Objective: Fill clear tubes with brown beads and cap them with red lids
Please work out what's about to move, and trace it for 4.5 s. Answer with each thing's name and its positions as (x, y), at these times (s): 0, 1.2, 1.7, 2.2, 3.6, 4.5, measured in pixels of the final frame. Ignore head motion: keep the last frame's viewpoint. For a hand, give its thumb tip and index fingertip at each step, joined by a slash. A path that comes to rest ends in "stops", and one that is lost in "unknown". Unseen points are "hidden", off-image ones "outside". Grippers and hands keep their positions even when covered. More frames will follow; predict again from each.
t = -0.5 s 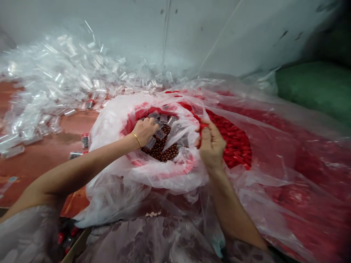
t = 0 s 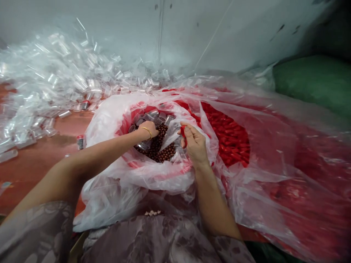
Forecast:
clear plastic tube: hidden (162, 138) (161, 136) (159, 133) (166, 146) (80, 140)
red lid: (183, 133) (172, 130) (172, 131) (175, 131) (173, 145) (84, 139)
left hand: (159, 132)/(151, 130) (169, 144)/(166, 142) (165, 142)/(162, 143) (165, 139)/(162, 139) (171, 153)/(165, 152) (91, 138)/(86, 137)
right hand: (185, 127)/(179, 123) (173, 128)/(167, 125) (163, 136)/(162, 132) (174, 127)/(169, 132) (180, 114)/(158, 120) (220, 149)/(219, 147)

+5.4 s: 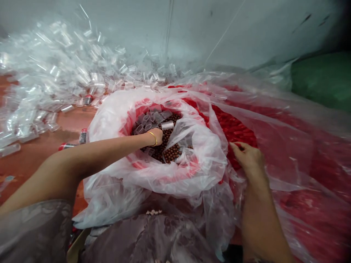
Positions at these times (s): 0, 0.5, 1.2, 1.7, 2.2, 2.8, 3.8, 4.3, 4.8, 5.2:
clear plastic tube: hidden (169, 123) (169, 133) (167, 131) (165, 131) (167, 141) hidden hidden hidden hidden
red lid: (237, 147) (268, 130) (180, 120) (175, 127) (173, 128) (172, 140) hidden hidden hidden hidden
red lid: hidden hidden hidden hidden hidden hidden hidden (243, 132) (194, 130) (196, 127)
left hand: (161, 144)/(160, 142) (175, 128)/(174, 123) (177, 143)/(172, 139) (175, 140)/(174, 134) (176, 140)/(173, 134) (177, 152)/(170, 148) unknown
right hand: (230, 144)/(230, 146) (250, 126)/(250, 128) (186, 112)/(188, 116) (175, 132)/(178, 127) (177, 132)/(171, 123) (186, 121)/(174, 132) (233, 148)/(234, 143) (246, 129)/(240, 126) (197, 123)/(190, 122) (199, 123)/(192, 122)

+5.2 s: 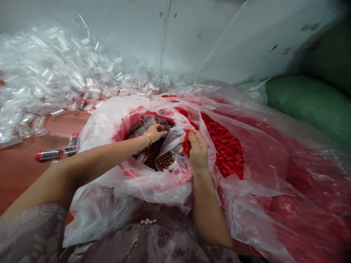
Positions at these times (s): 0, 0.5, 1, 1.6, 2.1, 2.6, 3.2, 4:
clear plastic tube: (164, 129) (160, 137) (162, 142) (162, 146) (161, 147) (161, 146) (159, 141) (159, 145)
red lid: (187, 135) (185, 135) (178, 141) (178, 145) (177, 147) (171, 137) (170, 137) (168, 143)
left hand: (169, 133)/(166, 131) (171, 146)/(167, 139) (170, 151)/(166, 146) (169, 157)/(167, 150) (169, 158)/(167, 151) (172, 155)/(168, 148) (171, 149)/(166, 145) (170, 153)/(165, 150)
right hand: (190, 132)/(184, 130) (180, 137)/(179, 131) (169, 144)/(173, 145) (169, 149)/(169, 144) (168, 150)/(172, 148) (173, 142)/(173, 140) (175, 144)/(169, 131) (171, 149)/(163, 136)

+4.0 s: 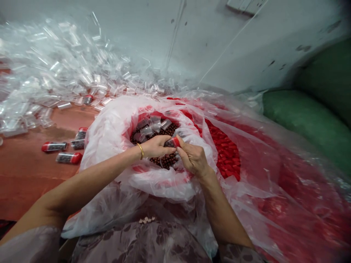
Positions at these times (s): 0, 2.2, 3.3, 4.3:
clear plastic tube: (171, 143) (31, 183) stops
red lid: (177, 142) (45, 173) stops
clear plastic tube: hidden (143, 144) (168, 129) (171, 139)
red lid: hidden hidden (192, 140) (179, 138)
left hand: (178, 151)/(173, 149) (142, 142)/(141, 143) (171, 136)/(170, 132) (180, 146)/(177, 143)
right hand: (179, 148)/(172, 135) (239, 147)/(236, 147) (192, 138)/(188, 135) (184, 139)/(177, 136)

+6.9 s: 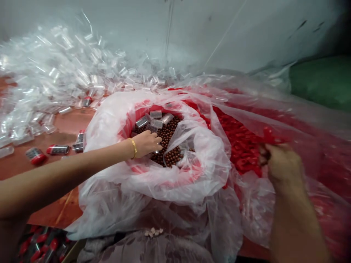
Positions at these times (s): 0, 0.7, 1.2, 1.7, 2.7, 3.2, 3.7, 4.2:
clear plastic tube: hidden hidden (166, 129) (168, 133) (168, 141) (166, 142) (54, 151) (156, 151)
red lid: (267, 139) (202, 125) (205, 126) (185, 129) (175, 139) (172, 138) (57, 142) (159, 145)
left hand: (155, 148)/(157, 150) (169, 142)/(163, 141) (175, 137)/(171, 127) (175, 143)/(175, 133) (177, 150)/(172, 147) (179, 151)/(173, 145) (78, 149)/(71, 150) (156, 165)/(159, 157)
right hand: (267, 138)/(253, 143) (201, 129)/(194, 128) (197, 132)/(193, 129) (191, 129)/(191, 130) (179, 114)/(165, 113) (201, 113)/(170, 106) (228, 144)/(227, 141) (148, 162)/(148, 138)

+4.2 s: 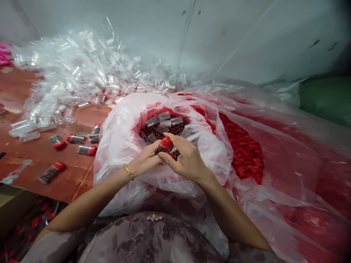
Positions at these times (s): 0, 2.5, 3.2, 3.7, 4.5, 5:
clear plastic tube: (163, 148) (59, 156) stops
red lid: (167, 142) (65, 148) stops
clear plastic tube: hidden hidden (167, 138) (171, 141) (180, 122) (174, 124)
red lid: hidden hidden (248, 156) (255, 166) (252, 159) (201, 127)
left hand: (166, 157)/(169, 151) (172, 126)/(161, 138) (165, 142)/(161, 141) (161, 149)/(162, 150) (185, 128)/(182, 123) (181, 133)/(177, 127)
right hand: (160, 154)/(161, 134) (230, 155)/(229, 153) (245, 156)/(242, 152) (259, 163)/(257, 156) (250, 153)/(248, 148) (196, 128)/(196, 126)

